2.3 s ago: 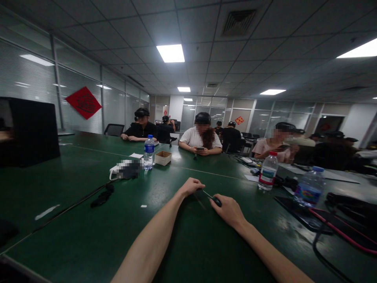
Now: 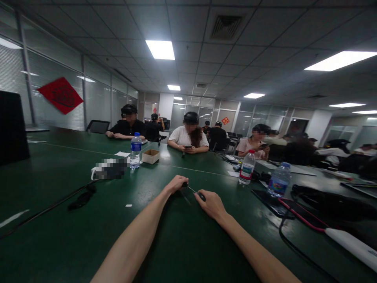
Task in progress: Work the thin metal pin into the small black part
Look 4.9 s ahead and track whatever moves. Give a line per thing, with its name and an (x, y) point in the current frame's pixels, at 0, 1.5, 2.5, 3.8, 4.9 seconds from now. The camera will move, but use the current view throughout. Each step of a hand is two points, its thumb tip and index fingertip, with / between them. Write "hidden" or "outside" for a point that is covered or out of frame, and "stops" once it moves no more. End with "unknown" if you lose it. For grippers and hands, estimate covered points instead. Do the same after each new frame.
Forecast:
right hand: (196, 194)/(197, 196) (193, 186)/(200, 193) stops

